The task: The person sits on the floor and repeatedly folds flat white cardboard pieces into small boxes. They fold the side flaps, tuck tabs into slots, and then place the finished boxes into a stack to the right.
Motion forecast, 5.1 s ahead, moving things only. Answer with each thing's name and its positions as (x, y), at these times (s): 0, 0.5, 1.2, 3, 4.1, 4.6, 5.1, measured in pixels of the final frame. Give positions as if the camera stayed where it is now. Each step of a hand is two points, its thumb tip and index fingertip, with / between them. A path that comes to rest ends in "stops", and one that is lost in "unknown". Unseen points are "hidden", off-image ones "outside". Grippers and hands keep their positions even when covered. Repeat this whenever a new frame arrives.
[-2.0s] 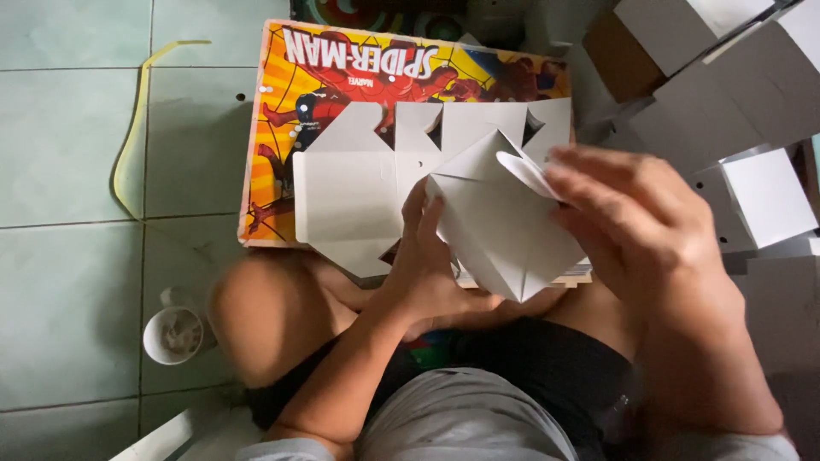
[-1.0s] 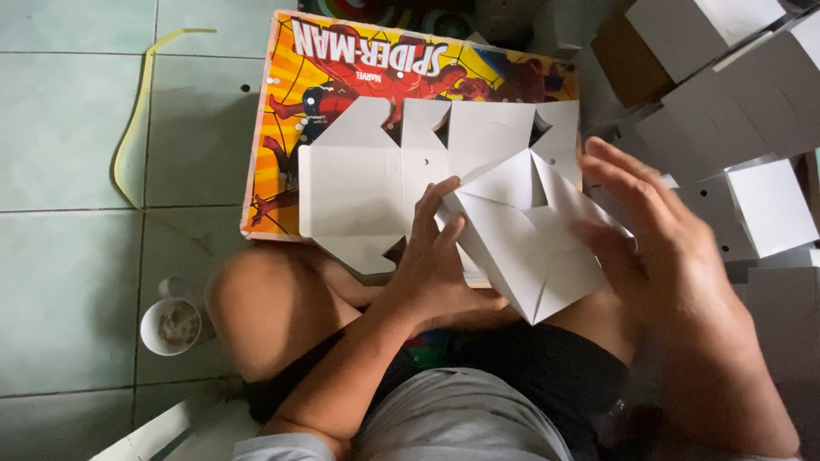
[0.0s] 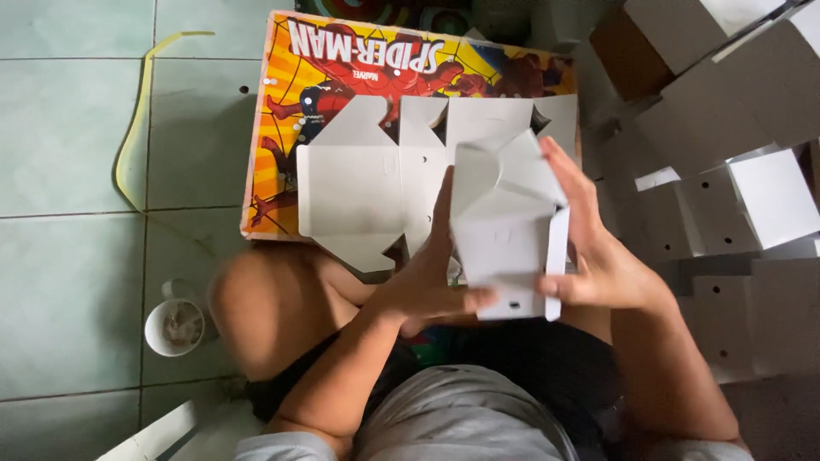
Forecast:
white cardboard box: (509, 228) (505, 206) (514, 196) hidden hidden hidden hidden
white cardboard box blank: (410, 177) (410, 177) (410, 177) (410, 177) (410, 177) (470, 171) (485, 179)
left hand: (493, 289)/(443, 173) (521, 272)/(439, 173) (495, 272)/(440, 166) (483, 241)/(443, 164) (478, 259)/(465, 254) (469, 221)/(459, 234) (477, 226)/(464, 232)
right hand: (539, 284)/(552, 154) (526, 248)/(571, 156) (522, 255)/(588, 161) outside (583, 264)/(574, 228) (592, 246)/(581, 238) (573, 229)/(578, 237)

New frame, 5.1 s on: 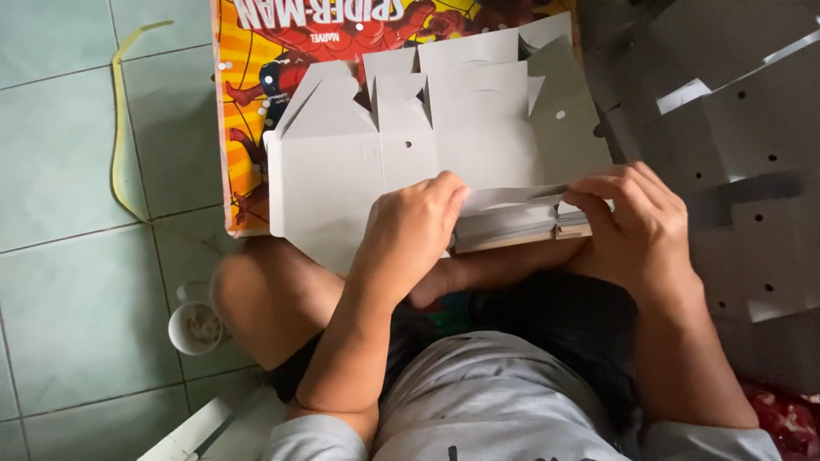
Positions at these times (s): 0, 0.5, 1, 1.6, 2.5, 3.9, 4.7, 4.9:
white cardboard box blank: (438, 154) (441, 159) (455, 158) (454, 159) (455, 156) (464, 112) (494, 117) (499, 125)
left hand: (463, 196)/(450, 204) (489, 201)/(470, 214) (478, 196)/(463, 207) (484, 204)/(466, 216) (483, 209)/(461, 222) (462, 200)/(441, 196) (475, 211)/(462, 196) (474, 209)/(467, 204)
right hand: (573, 184)/(578, 192) (539, 197)/(548, 204) (580, 175)/(594, 193) (555, 202)/(562, 217) (557, 199)/(558, 211) (531, 194)/(536, 202) (521, 203)/(527, 205) (519, 206)/(525, 208)

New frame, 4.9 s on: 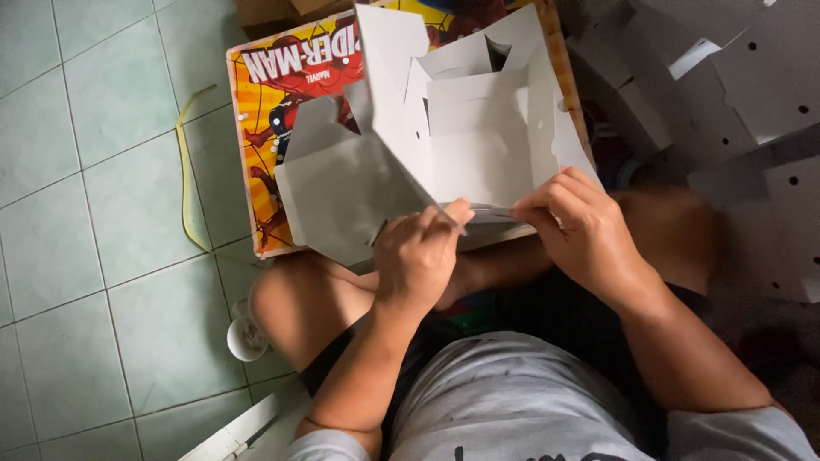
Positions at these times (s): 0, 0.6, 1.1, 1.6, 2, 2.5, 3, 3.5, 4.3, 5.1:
white cardboard box blank: (461, 134) (448, 136) (449, 162) (481, 184) (494, 191) (504, 185) (514, 186) (509, 191) (507, 179) (500, 191)
left hand: (470, 214)/(462, 210) (433, 221)/(421, 216) (396, 189)/(383, 190) (388, 192)/(370, 159) (367, 309)/(304, 183) (466, 201)/(437, 211) (479, 173)/(463, 196) (505, 169)/(490, 194) (477, 257)/(437, 115) (465, 232)/(429, 185)
right hand: (518, 205)/(522, 207) (583, 197)/(609, 151) (606, 170)/(601, 82) (608, 184)/(605, 172) (593, 192)/(583, 195) (587, 224)/(582, 200) (546, 180)/(591, 154) (538, 188)/(537, 164) (515, 282)/(544, 151) (504, 274)/(512, 183)

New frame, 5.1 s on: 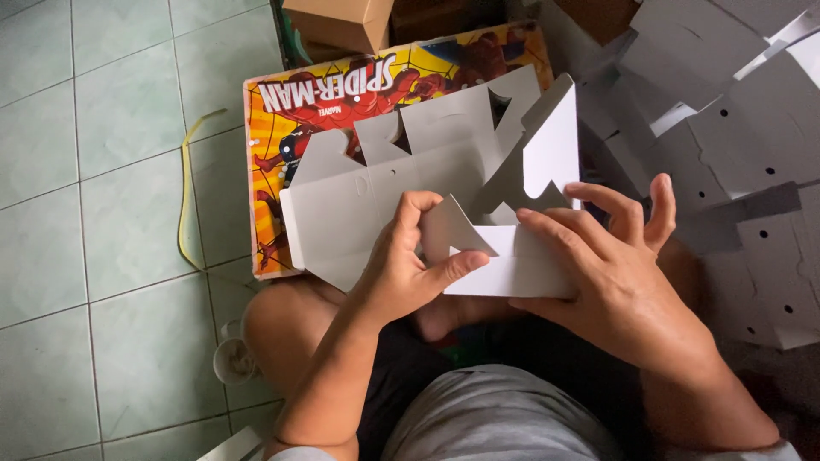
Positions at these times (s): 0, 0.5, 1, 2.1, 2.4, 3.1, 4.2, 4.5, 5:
white cardboard box blank: (512, 224) (509, 225) (513, 226) (515, 238) (515, 236) (521, 203) (490, 194) (488, 200) (487, 205)
left hand: (480, 260)/(445, 214) (478, 246)/(449, 225) (461, 240)/(477, 221) (499, 257)/(485, 265) (507, 261)/(495, 271) (416, 257)/(519, 222) (424, 241)/(460, 211) (420, 240)/(459, 217) (413, 234)/(482, 213)
right hand: (511, 303)/(523, 218) (506, 298)/(512, 218) (496, 300)/(507, 227) (534, 258)/(530, 256) (526, 262)/(523, 265) (593, 258)/(589, 274) (534, 248)/(568, 191) (511, 259)/(549, 213) (512, 264)/(546, 217)

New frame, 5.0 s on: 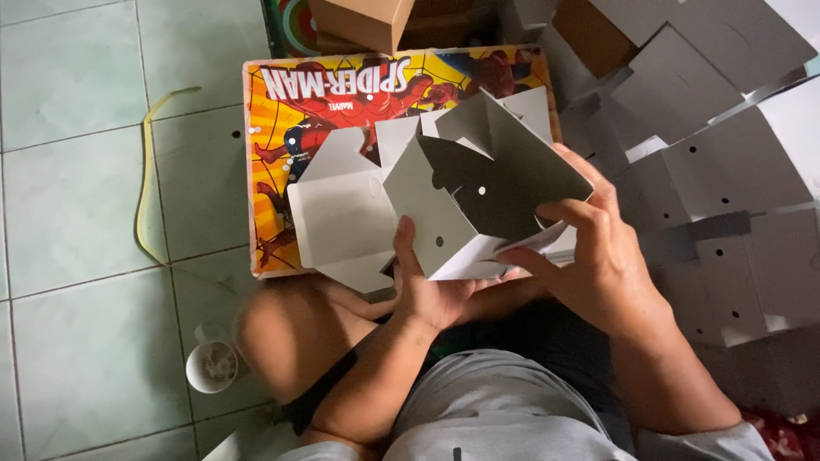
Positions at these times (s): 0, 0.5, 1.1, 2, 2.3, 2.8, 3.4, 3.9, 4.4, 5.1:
white cardboard box blank: (484, 192) (492, 192) (487, 188) (457, 190) (440, 201) (512, 225) (510, 226) (520, 243) (497, 229) (486, 216)
left hand: (405, 218)/(470, 202) (404, 214)/(474, 203) (406, 213)/(463, 203) (407, 214)/(461, 199) (405, 226)/(456, 198) (517, 302)/(441, 204) (515, 300)/(441, 214) (517, 291)/(453, 234) (501, 304)/(420, 194) (474, 253)/(429, 187)
right hand: (508, 251)/(552, 204) (509, 251)/(564, 201) (527, 261)/(532, 232) (506, 247)/(523, 214) (476, 282)/(506, 209) (569, 201)/(553, 179) (555, 249)/(548, 214) (572, 226)/(575, 166) (592, 265)/(567, 154) (509, 249)/(539, 159)

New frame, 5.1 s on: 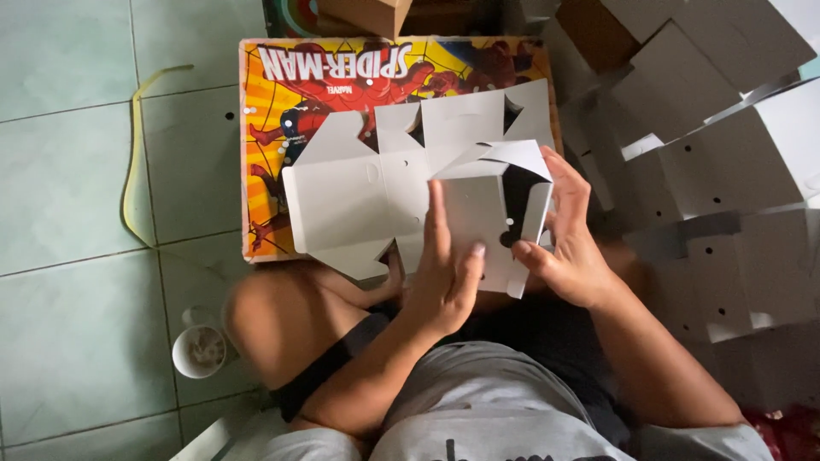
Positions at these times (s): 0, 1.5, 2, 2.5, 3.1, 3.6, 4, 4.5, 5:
white cardboard box blank: (491, 215) (483, 197) (777, 127) outside hidden hidden hidden hidden hidden
flat white cardboard box blank: (404, 182) (404, 182) (404, 182) (404, 182) (404, 182) (404, 182) (404, 182) (404, 182) (479, 180)
left hand: (476, 253)/(433, 183) (488, 268)/(406, 178) (471, 274)/(433, 174) (465, 239)/(424, 175) (478, 263)/(472, 244) (475, 268)/(467, 242) (479, 280)/(469, 234) (477, 274)/(466, 233) (460, 247)/(459, 253)
right hand: (512, 249)/(545, 160) (515, 256)/(555, 166) (779, 207)/(773, 171) outside (727, 171)/(783, 165) (556, 261)/(549, 234) (555, 255)/(541, 249) (555, 244)/(539, 235) (566, 219)/(553, 210)

